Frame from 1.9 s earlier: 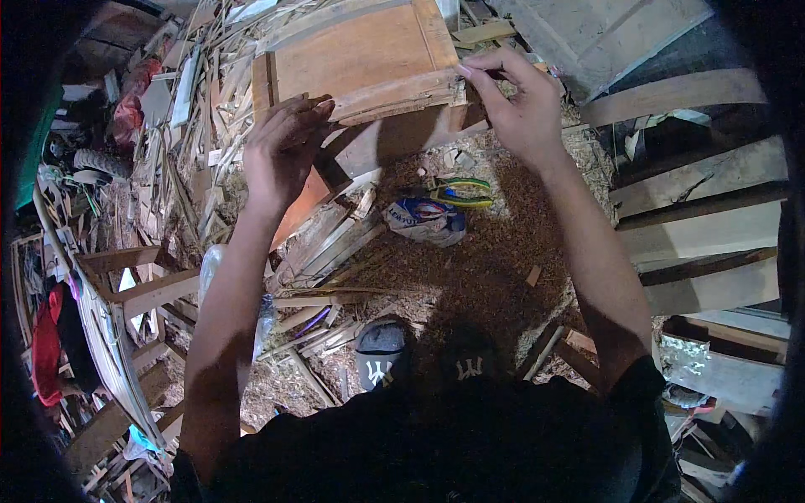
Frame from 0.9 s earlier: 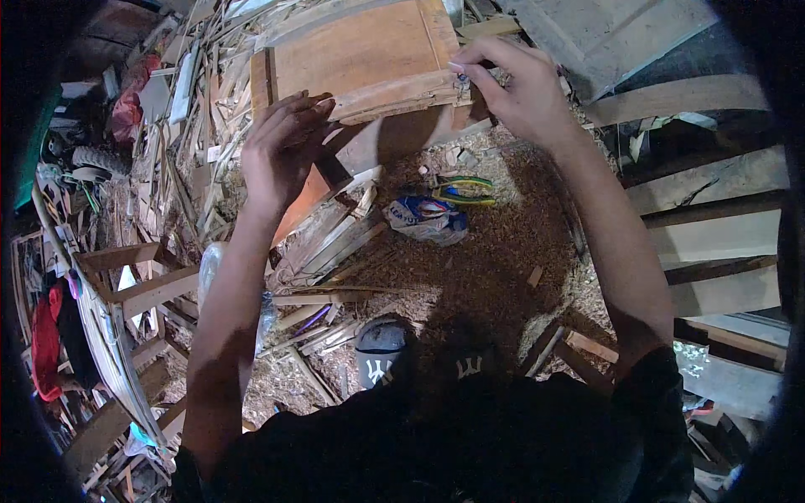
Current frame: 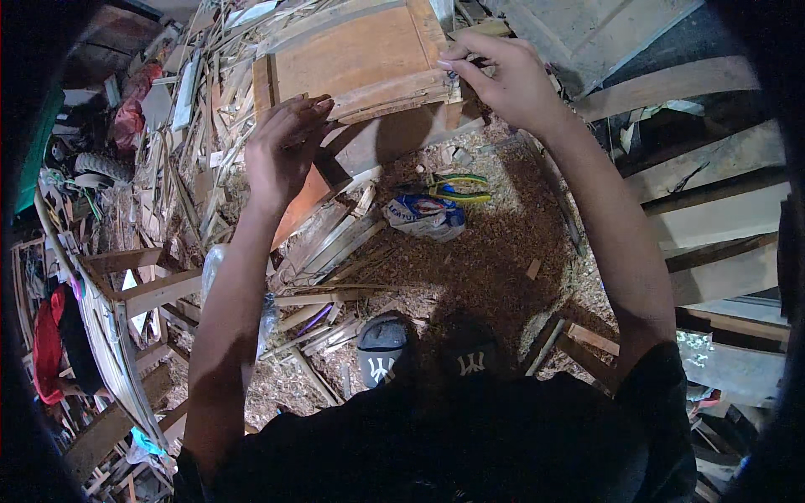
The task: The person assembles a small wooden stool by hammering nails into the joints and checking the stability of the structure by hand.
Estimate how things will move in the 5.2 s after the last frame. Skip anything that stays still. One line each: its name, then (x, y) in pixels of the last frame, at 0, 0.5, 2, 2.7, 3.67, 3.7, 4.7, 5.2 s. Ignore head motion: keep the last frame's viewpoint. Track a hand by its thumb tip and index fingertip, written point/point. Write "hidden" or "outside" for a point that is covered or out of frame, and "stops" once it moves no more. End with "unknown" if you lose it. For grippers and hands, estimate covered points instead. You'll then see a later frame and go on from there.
small metal nail: (439, 62) (444, 61) (450, 88) (450, 88) (454, 83) (454, 83) (446, 82) (444, 81)
right hand: (449, 60)/(452, 53) (451, 58)/(452, 46) (457, 90)/(470, 79) (459, 89)/(462, 78) (465, 87)/(465, 77) (465, 87)/(465, 77) (461, 92)/(457, 77) (461, 89)/(455, 76)

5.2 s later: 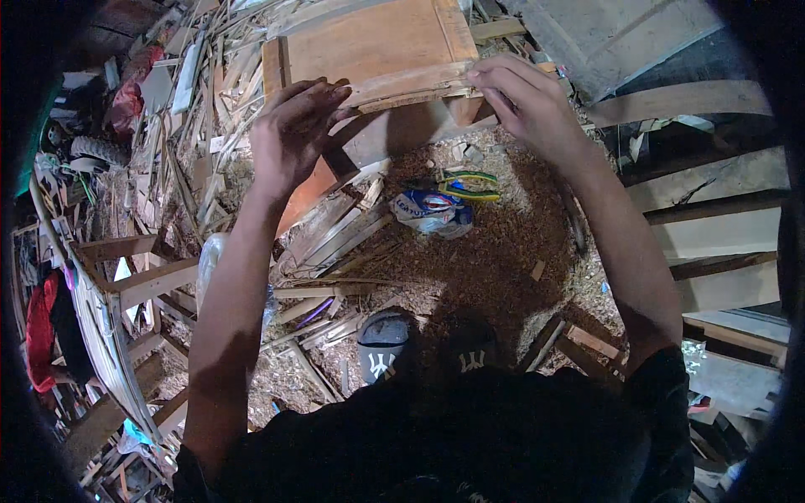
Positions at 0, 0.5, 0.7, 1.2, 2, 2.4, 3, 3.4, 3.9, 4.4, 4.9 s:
hammer with wooden handle: (571, 209) hidden hidden hidden hidden hidden hidden hidden (549, 156) (557, 157) (557, 140)
small metal nail: (468, 78) (487, 99) (494, 92) (495, 84) (487, 90) stops
left hand: (336, 110)/(342, 84) (335, 112)/(340, 87) (347, 110)/(343, 91) (427, 101)/(431, 65) (455, 100)/(452, 72) (465, 104)/(461, 83) (467, 96)/(472, 84) (470, 95)/(473, 90) (470, 94)/(475, 88) (471, 94)/(472, 88) (465, 93)/(468, 86)
right hand: (484, 87)/(480, 74) (504, 113)/(503, 103) (507, 104)/(511, 97) (499, 91)/(501, 81) (496, 100)/(499, 91) (493, 98)/(493, 88) (490, 106)/(487, 94) (492, 100)/(492, 89) (559, 176)/(564, 173) (565, 195)/(572, 190) (578, 183)/(575, 156)

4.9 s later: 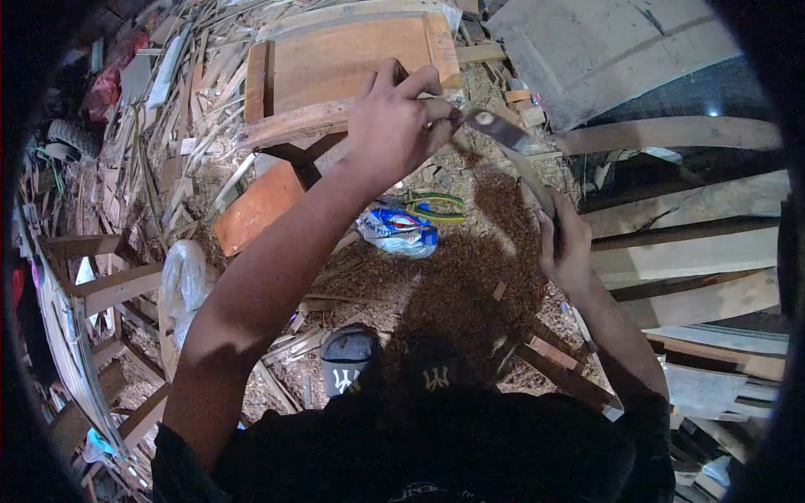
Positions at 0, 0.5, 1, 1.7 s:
left hand: (442, 119)/(445, 112) (436, 118)/(443, 112) (436, 121)/(442, 112) (434, 121)/(452, 88)
right hand: (542, 210)/(541, 184) (545, 205)/(548, 169) (547, 197)/(548, 164) (539, 207)/(541, 181)

